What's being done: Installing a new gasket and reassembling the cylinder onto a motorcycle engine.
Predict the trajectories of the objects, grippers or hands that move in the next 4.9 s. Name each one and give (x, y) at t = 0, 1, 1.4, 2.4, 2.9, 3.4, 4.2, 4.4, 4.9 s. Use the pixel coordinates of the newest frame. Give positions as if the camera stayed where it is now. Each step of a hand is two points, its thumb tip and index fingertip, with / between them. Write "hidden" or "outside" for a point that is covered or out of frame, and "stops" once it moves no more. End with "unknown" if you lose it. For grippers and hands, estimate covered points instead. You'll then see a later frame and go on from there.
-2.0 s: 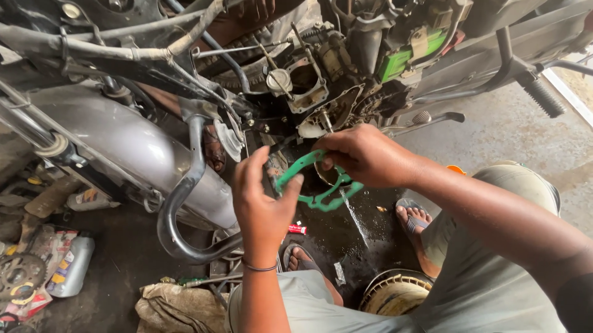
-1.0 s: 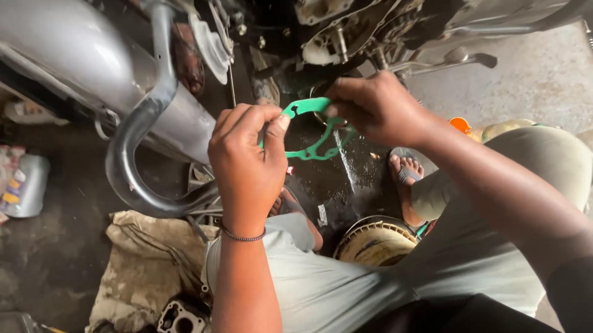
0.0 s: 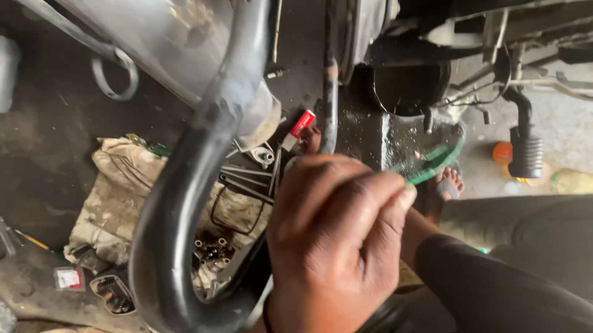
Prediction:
green cylinder gasket: (434, 162) (423, 168) (424, 169) (446, 97) (420, 143) (446, 208) (492, 237) (501, 230) (507, 243)
small red and white sealant tube: hidden (358, 159) (363, 158) (324, 166) (309, 169) stops
left hand: (412, 191)/(398, 181) (409, 142)/(392, 143) (412, 140)/(393, 145) (436, 101)/(421, 113) (392, 117)/(388, 109) (455, 182)/(478, 159) (464, 214)/(439, 136) (493, 224)/(493, 198) (505, 228)/(488, 218)
right hand: (305, 163)/(306, 155) (353, 152)/(355, 142) (358, 147)/(358, 136) (316, 146)/(318, 132) (332, 155)/(329, 155) (473, 160)/(472, 133) (518, 208)/(527, 183) (512, 234)/(527, 209) (526, 229)/(519, 206)

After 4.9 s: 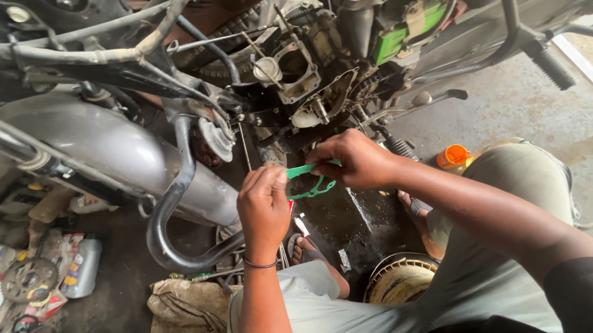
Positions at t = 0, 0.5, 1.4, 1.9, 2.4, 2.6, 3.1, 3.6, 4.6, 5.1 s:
green cylinder gasket: (309, 180) (305, 176) (313, 180) (304, 167) (315, 185) (311, 178) (305, 175) (317, 166) (314, 171) (290, 152)
left hand: (285, 172)/(287, 173) (269, 169)/(276, 169) (282, 175)/(280, 174) (269, 179)/(269, 178) (303, 179)/(299, 176) (299, 177)/(294, 176) (278, 175)/(277, 169) (294, 177)/(285, 165) (287, 171)/(282, 182) (280, 173)/(280, 182)
right hand: (320, 173)/(312, 166) (329, 170)/(316, 158) (327, 161)/(327, 154) (334, 155)/(329, 144) (337, 177)/(313, 165) (324, 163)/(329, 155) (328, 151)/(329, 143) (315, 168)/(315, 141) (330, 138)/(333, 136) (328, 124)/(318, 113)

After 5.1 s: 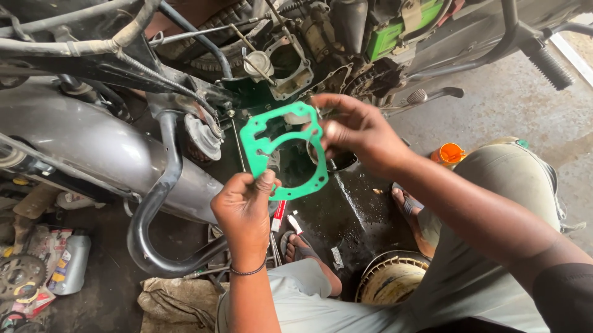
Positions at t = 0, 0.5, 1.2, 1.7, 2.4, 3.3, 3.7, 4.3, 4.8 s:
green cylinder gasket: (284, 152) (278, 144) (287, 133) (314, 179) (318, 141) (318, 148) (313, 128) (310, 118) (288, 94)
left hand: (273, 173)/(273, 183) (264, 173)/(261, 181) (279, 177)/(274, 162) (285, 175)/(286, 163) (290, 154)/(286, 149) (291, 155)/(291, 165) (291, 147)/(285, 137) (285, 135)/(284, 129) (268, 117)/(268, 112)
right hand: (323, 124)/(313, 112) (311, 180)/(300, 140) (317, 158)/(314, 152) (327, 144)/(325, 137) (334, 124)/(327, 117) (341, 134)/(327, 117) (338, 107)/(333, 104) (337, 103)/(333, 106) (321, 89)/(310, 66)

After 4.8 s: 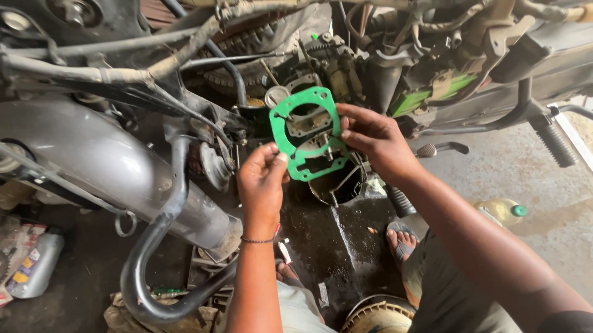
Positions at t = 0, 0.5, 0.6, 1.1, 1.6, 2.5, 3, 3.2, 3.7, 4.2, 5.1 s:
green cylinder gasket: (309, 134) (292, 84) (292, 82) (291, 80) (293, 85) (292, 84) (298, 82) stops
left hand: (285, 155)/(285, 148) (269, 108)/(263, 91) (269, 103)/(262, 91) (270, 102)/(265, 94) (269, 103)/(263, 96) (269, 101)/(268, 95) (269, 83)/(265, 68) (270, 74)/(269, 61) (267, 67)/(270, 62) (265, 68)/(270, 74) (263, 66)/(268, 72)
right hand: (344, 134)/(335, 109) (324, 82)/(320, 74) (324, 84)/(317, 74) (321, 86)/(314, 70) (322, 87)/(315, 75) (318, 80)/(312, 71) (323, 52)/(313, 51) (322, 50)/(312, 49) (321, 54)/(322, 42) (318, 53)/(322, 39) (315, 50)/(322, 36)

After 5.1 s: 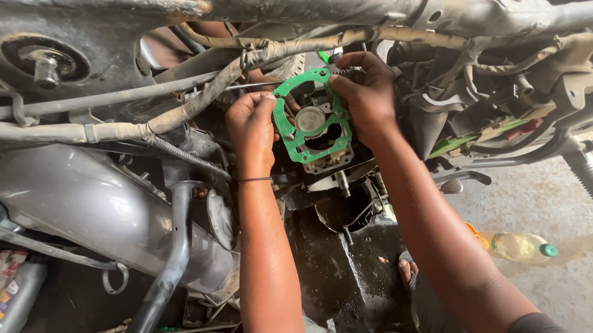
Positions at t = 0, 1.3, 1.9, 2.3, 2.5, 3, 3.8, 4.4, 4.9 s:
left hand: (268, 93)/(275, 100) (271, 97)/(273, 116) (282, 99)/(281, 110) (288, 114)/(280, 101) (285, 112)/(282, 104) (269, 97)/(278, 103) (270, 96)/(271, 98) (283, 99)/(282, 90) (288, 95)/(284, 85)
right hand: (332, 78)/(340, 62) (331, 78)/(332, 70) (331, 83)/(334, 67) (332, 80)/(336, 73) (334, 89)/(338, 76) (332, 72)/(333, 62) (331, 72)/(332, 60) (328, 72)/(322, 65) (330, 70)/(325, 68)

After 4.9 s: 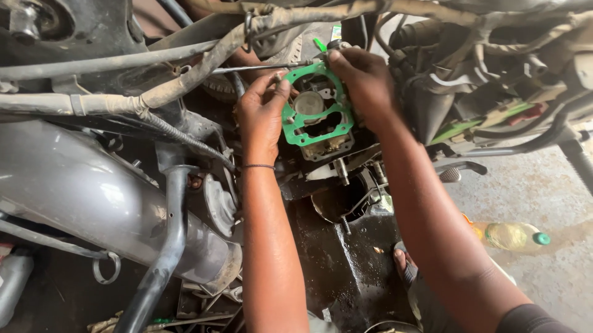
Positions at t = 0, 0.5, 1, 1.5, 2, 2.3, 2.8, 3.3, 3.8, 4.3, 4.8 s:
green cylinder gasket: (316, 103) (313, 92) (315, 91) (312, 87) (306, 89) (301, 92) (301, 95) (305, 95) stops
left hand: (289, 84)/(286, 73) (290, 94)/(278, 75) (289, 101)/(283, 80) (284, 104)/(279, 84) (282, 102)/(271, 84) (278, 104)/(260, 90) (270, 109)/(277, 79) (273, 107)/(277, 70) (283, 104)/(266, 71) (285, 107)/(266, 74) (284, 110)/(264, 78)
right hand: (333, 58)/(328, 57) (338, 73)/(334, 63) (344, 82)/(336, 70) (341, 68)/(336, 59) (335, 71)/(329, 67) (328, 77)/(326, 75) (327, 83)/(325, 77) (329, 85)/(328, 76) (350, 104)/(350, 96) (289, 119)/(287, 122) (291, 117)/(289, 124)

